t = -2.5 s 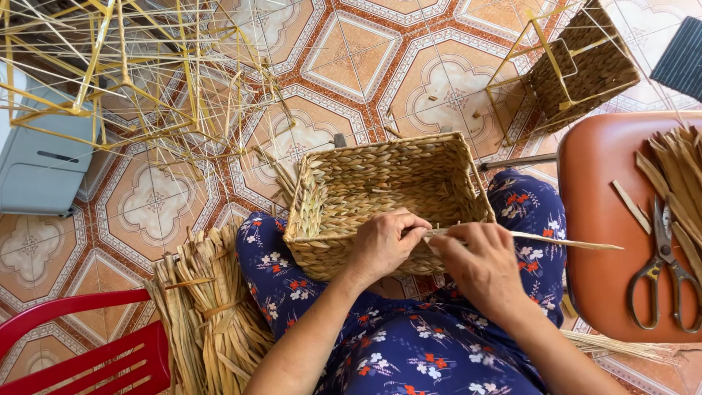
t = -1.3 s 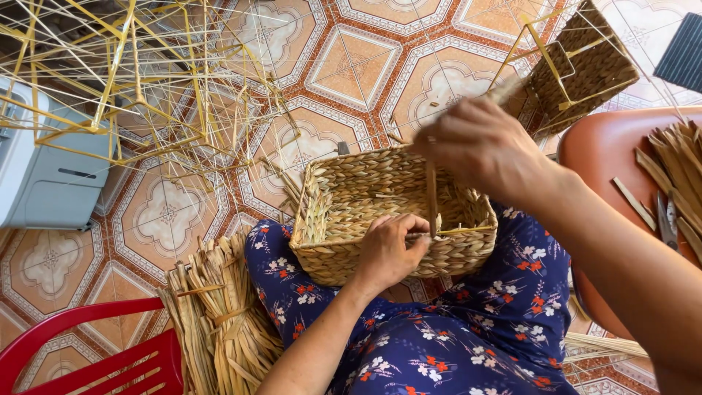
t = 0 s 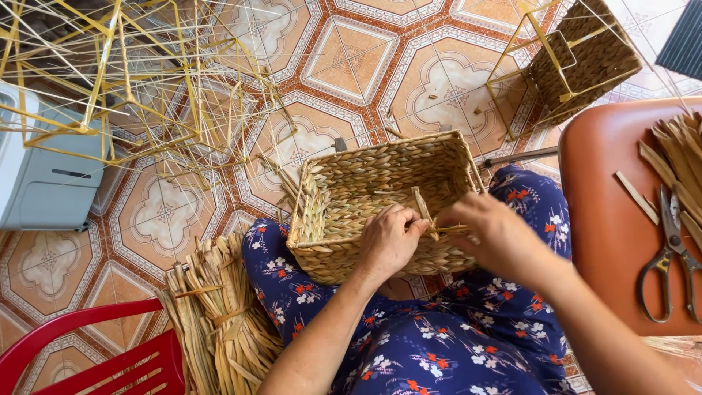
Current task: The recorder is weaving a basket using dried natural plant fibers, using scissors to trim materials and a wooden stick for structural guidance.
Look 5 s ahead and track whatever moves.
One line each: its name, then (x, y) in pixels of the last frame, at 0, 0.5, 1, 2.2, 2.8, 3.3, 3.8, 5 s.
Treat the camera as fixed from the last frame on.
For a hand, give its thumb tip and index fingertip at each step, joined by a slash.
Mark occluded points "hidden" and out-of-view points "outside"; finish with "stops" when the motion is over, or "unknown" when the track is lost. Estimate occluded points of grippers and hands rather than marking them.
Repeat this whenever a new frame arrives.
dried fiber weaving strand: (422, 206) (506, 308) (545, 280) (451, 171) (442, 207) (448, 262) (529, 299) (445, 174)
left hand: (428, 223)/(419, 225) (431, 222)/(421, 229) (436, 242)/(434, 233) (448, 239)/(435, 235) (437, 229)/(433, 227) (435, 221)/(428, 226) (433, 221)/(423, 228) (443, 236)/(430, 230)
right hand: (448, 230)/(444, 213) (496, 282)/(479, 257) (480, 256)/(465, 242) (453, 154)/(450, 171) (450, 201)/(449, 194) (477, 301)/(477, 299) (470, 264)/(459, 250) (443, 152)/(431, 133)

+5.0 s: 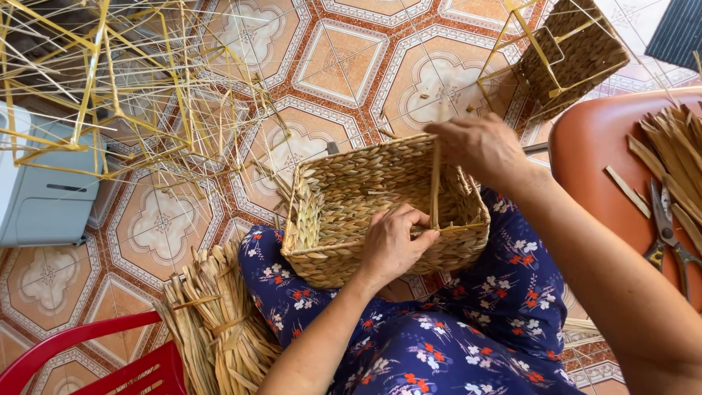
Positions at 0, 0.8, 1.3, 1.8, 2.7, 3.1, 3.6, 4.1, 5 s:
dried fiber weaving strand: (437, 173) (430, 189) (436, 212) (482, 286) (428, 165) (441, 178) (433, 194) (442, 207) (435, 168)
left hand: (438, 235)/(425, 229) (436, 235)/(419, 218) (431, 220)/(424, 226) (437, 220)/(427, 228) (438, 228)/(427, 229) (442, 235)/(427, 227) (440, 235)/(425, 218) (441, 221)/(431, 226) (445, 221)/(433, 225)
right hand: (434, 152)/(420, 133) (433, 169)/(432, 177) (460, 228)/(449, 210) (477, 257)/(459, 238) (429, 161)/(429, 123) (443, 160)/(437, 151) (434, 175)/(433, 178) (450, 245)/(445, 239) (463, 171)/(428, 145)

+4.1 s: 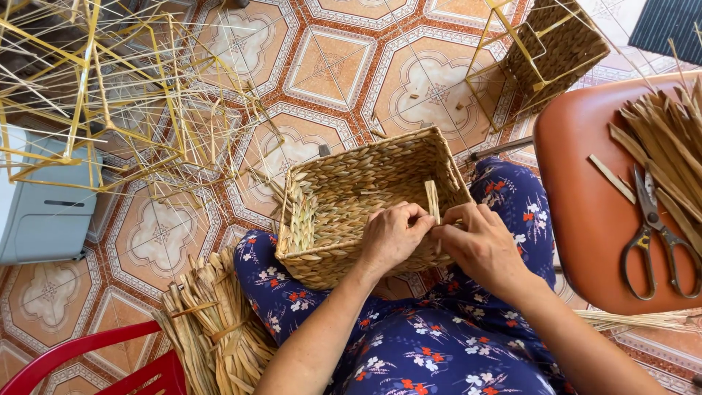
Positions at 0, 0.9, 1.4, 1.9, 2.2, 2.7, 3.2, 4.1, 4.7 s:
dried fiber weaving strand: (433, 205) (424, 167) (438, 178) (437, 188) (439, 207) (440, 204) (449, 227) (436, 162) (437, 183)
left hand: (433, 219)/(425, 224) (438, 219)/(427, 223) (444, 227)/(433, 227) (445, 229)/(427, 225) (443, 231)/(425, 211) (436, 218)/(428, 226) (439, 218)/(431, 228) (439, 220)/(437, 217) (449, 227)/(432, 217)
right hand: (443, 243)/(437, 237) (450, 168)/(414, 145) (445, 156)/(440, 153) (442, 171)/(441, 180) (440, 192)/(444, 196) (460, 242)/(449, 229) (469, 257)/(451, 242) (439, 166)/(441, 138) (442, 165)/(436, 157)

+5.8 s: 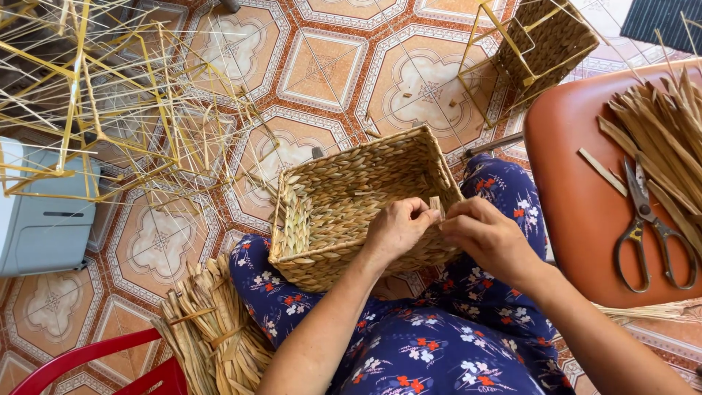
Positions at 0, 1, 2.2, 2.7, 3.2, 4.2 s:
dried fiber weaving strand: (437, 208) (443, 215) (441, 193) (440, 194) (448, 211) (493, 229)
left hand: (439, 215)/(428, 222) (435, 228)/(441, 217) (452, 229)/(438, 218) (448, 228)/(429, 212) (438, 221)/(433, 215) (439, 216)/(437, 212)
right hand: (449, 242)/(446, 231) (449, 225)/(440, 210) (445, 182)/(439, 173) (448, 185)/(441, 177) (458, 217)/(439, 192) (490, 233)/(481, 225)

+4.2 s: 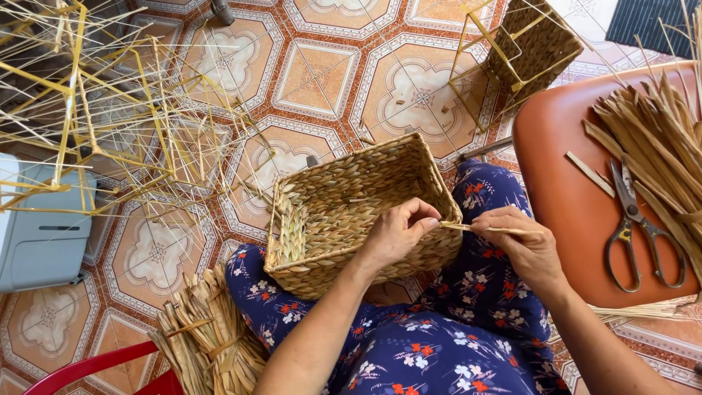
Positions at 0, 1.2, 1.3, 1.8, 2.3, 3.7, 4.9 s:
dried fiber weaving strand: (488, 229) (436, 202) (437, 201) (439, 207) (451, 225) (444, 206) (451, 216)
left hand: (435, 218)/(433, 215) (446, 233)/(434, 224) (445, 232)/(427, 216) (446, 219)/(431, 220) (444, 216)/(432, 217) (449, 232)/(432, 217) (448, 224)/(439, 224)
right hand: (486, 233)/(477, 226) (442, 189)/(436, 183) (440, 191)/(435, 184) (449, 218)/(442, 209) (460, 237)/(460, 226) (448, 195)/(441, 186) (461, 236)/(458, 228)

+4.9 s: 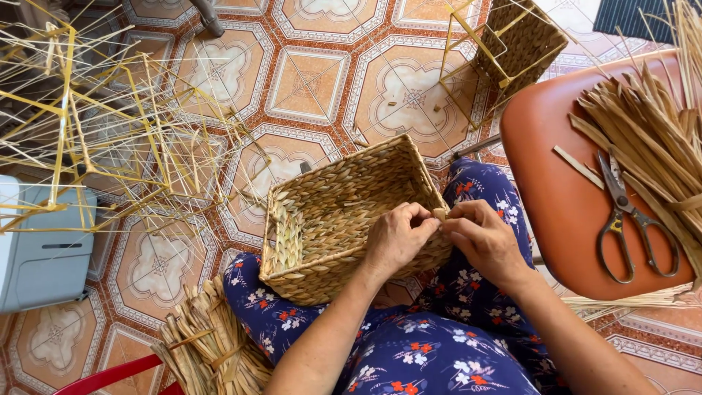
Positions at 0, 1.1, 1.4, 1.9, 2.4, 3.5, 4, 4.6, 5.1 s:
rectangular woven basket: (355, 218) (358, 219) (386, 205) (362, 222) (356, 224) (358, 225) (355, 228) (359, 225) (363, 222)
dried fiber weaving strand: (440, 215) (455, 221) (397, 288) (376, 309) (380, 310) (378, 320) stops
left hand: (437, 223)/(428, 224) (437, 209)/(423, 220) (373, 276)/(370, 288) (358, 295)/(359, 298) (362, 300)/(366, 295) (372, 301)/(377, 300) (369, 313)/(379, 289) (372, 302)/(376, 299) (371, 303)/(378, 296)
right hand: (450, 235)/(447, 227) (479, 217)/(475, 212) (419, 287)/(418, 278) (385, 310)/(385, 301) (391, 301)/(388, 293) (382, 320)/(378, 315) (386, 307)/(383, 302) (391, 309)/(390, 307) (381, 314)/(374, 310)

